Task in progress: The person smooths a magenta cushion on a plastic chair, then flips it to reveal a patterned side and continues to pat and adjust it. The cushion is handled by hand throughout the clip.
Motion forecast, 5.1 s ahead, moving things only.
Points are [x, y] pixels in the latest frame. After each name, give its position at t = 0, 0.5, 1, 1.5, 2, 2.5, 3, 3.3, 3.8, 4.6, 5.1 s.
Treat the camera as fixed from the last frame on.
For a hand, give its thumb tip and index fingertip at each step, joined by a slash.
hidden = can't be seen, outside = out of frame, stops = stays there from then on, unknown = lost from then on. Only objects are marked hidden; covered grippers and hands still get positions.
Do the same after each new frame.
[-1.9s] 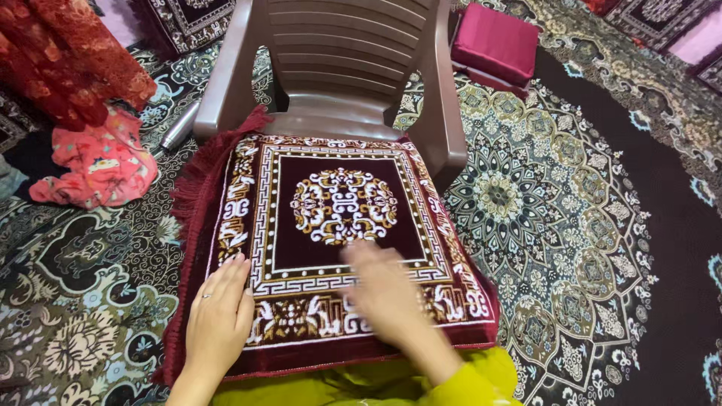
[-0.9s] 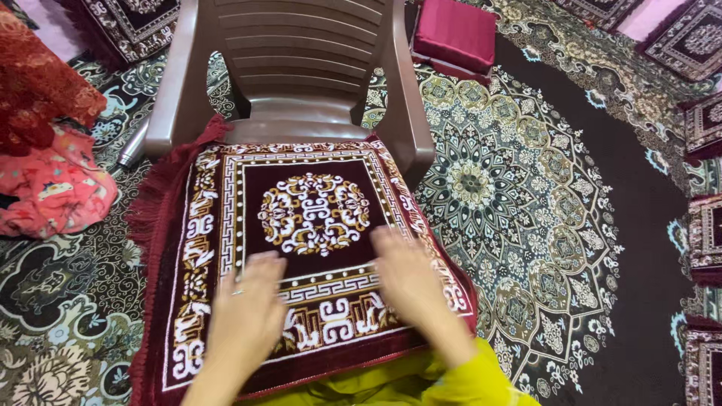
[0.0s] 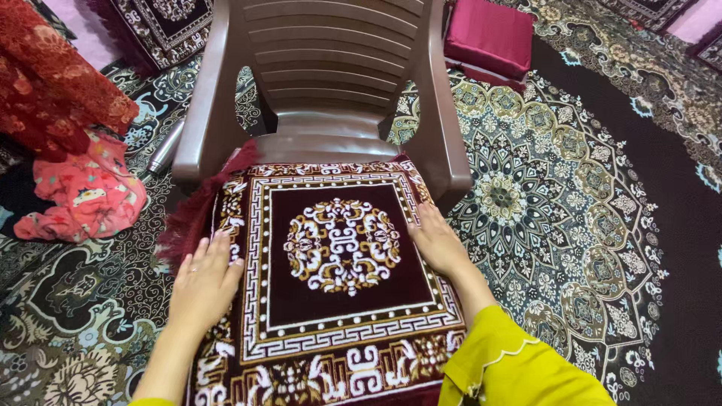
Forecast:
left hand: [246, 256]/[229, 225] [265, 228]/[246, 198] [266, 223]/[247, 194] [267, 224]/[249, 194] [270, 226]/[251, 199] [269, 275]/[242, 244] [260, 323]/[232, 289] [264, 327]/[236, 292] [224, 320]/[188, 293] [202, 320]/[178, 297] [177, 322]/[202, 298]
right hand: [404, 221]/[413, 197] [389, 189]/[401, 170] [372, 159]/[386, 155] [330, 170]/[333, 159] [284, 196]/[290, 173] [377, 209]/[388, 206] [346, 218]/[350, 196] [359, 202]/[382, 188] [322, 210]/[325, 196] [290, 250]/[288, 222] outside/[216, 370]

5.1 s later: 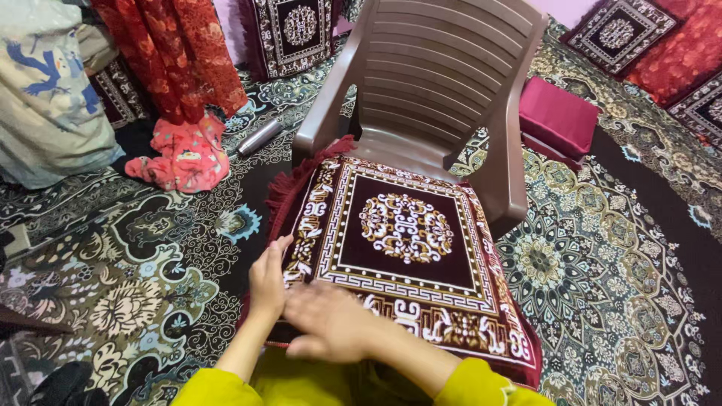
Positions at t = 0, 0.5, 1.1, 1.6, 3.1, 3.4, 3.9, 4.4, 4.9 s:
left hand: [274, 244]/[288, 237] [264, 268]/[270, 256] [287, 271]/[277, 246] [288, 274]/[281, 256] [254, 250]/[262, 241] [247, 249]/[258, 239] [241, 248]/[256, 240] [253, 249]/[267, 242] [308, 300]/[305, 263]
right hand: [298, 339]/[293, 289] [353, 258]/[368, 228] [357, 233]/[374, 214] [358, 193]/[366, 190] [281, 331]/[262, 311] [293, 296]/[280, 266] [265, 359]/[250, 337] [272, 364]/[254, 336] [307, 370]/[307, 318]

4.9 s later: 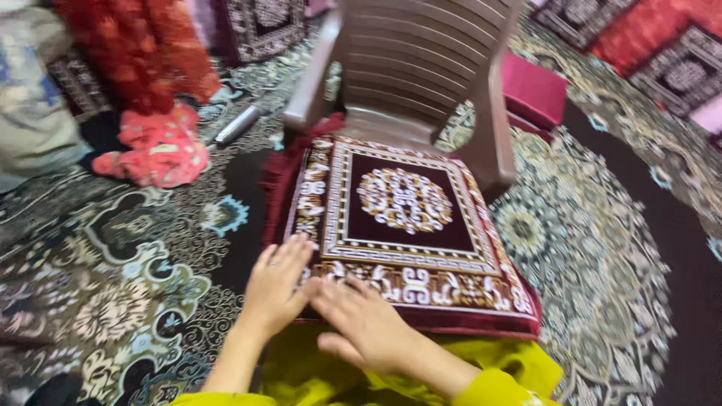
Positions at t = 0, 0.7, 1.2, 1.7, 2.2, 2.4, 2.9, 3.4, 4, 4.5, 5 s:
left hand: [316, 279]/[310, 243] [389, 277]/[373, 244] [382, 262]/[360, 229] [370, 254]/[349, 223] stops
right hand: [323, 346]/[318, 296] [434, 290]/[446, 256] [457, 277]/[466, 247] [478, 271]/[483, 242] [461, 270]/[464, 234] [491, 252]/[497, 230] [510, 250]/[517, 231] [499, 239]/[507, 230] [499, 219]/[508, 197] [477, 209]/[485, 182] [466, 209]/[472, 195]

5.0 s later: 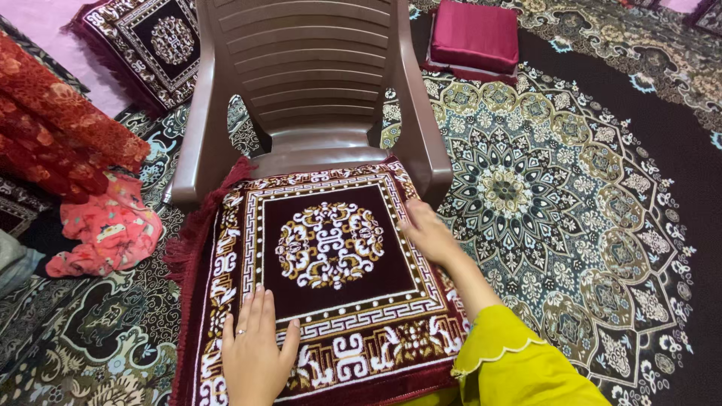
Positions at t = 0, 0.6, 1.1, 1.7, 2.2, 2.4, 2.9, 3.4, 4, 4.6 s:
left hand: [292, 322]/[264, 291] [291, 328]/[262, 296] [296, 331]/[268, 304] [300, 332]/[273, 303] [293, 324]/[267, 296] [289, 321]/[265, 297] [293, 327]/[271, 302] [293, 330]/[273, 305] [289, 329]/[271, 308] [267, 328]/[234, 302]
right hand: [402, 222]/[409, 201] [374, 191]/[382, 163] [339, 183]/[341, 157] [291, 197]/[303, 178] [282, 227]/[290, 209] [362, 210]/[374, 186] [224, 274]/[225, 251] [382, 207]/[398, 185] [230, 243]/[227, 224] [268, 277]/[278, 256]

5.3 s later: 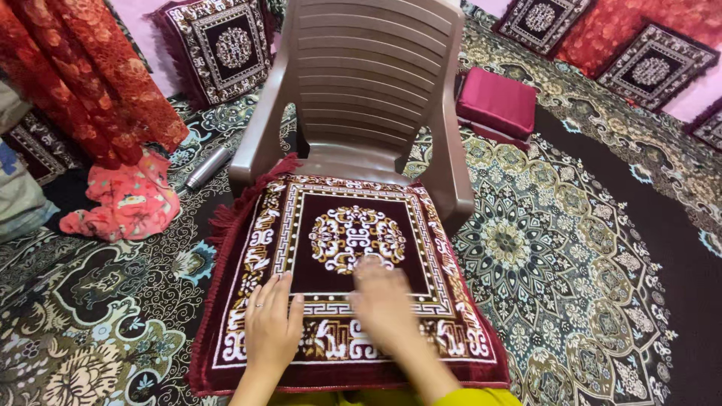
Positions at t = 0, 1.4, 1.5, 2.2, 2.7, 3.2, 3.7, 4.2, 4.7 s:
maroon patterned cushion with fringe: [355, 257] [352, 260] [354, 261] [353, 255] [342, 260] [330, 255] [338, 237] [329, 244] [330, 253]
left hand: [299, 296]/[286, 275] [301, 215]/[275, 188] [302, 212]/[277, 186] [301, 198]/[280, 183] [282, 227]/[260, 207] [301, 143]/[283, 117] [282, 116]/[259, 126] [278, 126]/[250, 134] [277, 135]/[252, 143]
right hand: [353, 297]/[365, 271] [375, 194]/[389, 189] [374, 190]/[387, 190] [376, 188]/[388, 194] [386, 182]/[394, 189] [399, 159]/[414, 172] [406, 147]/[425, 159] outside unknown

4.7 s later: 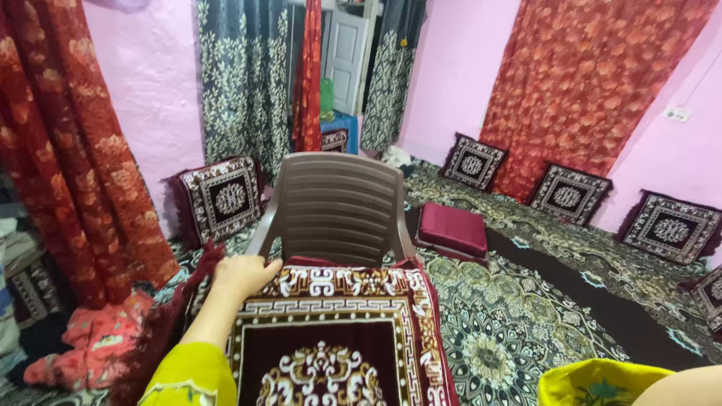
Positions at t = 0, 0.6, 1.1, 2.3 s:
maroon patterned cushion with fringe: [320, 361] [328, 310] [316, 402] [350, 218]
left hand: [281, 262]/[260, 270] [281, 256]/[262, 254] [276, 270]/[256, 280] [261, 158]/[244, 168]
right hand: [532, 88]/[526, 65] [505, 8]/outside unknown

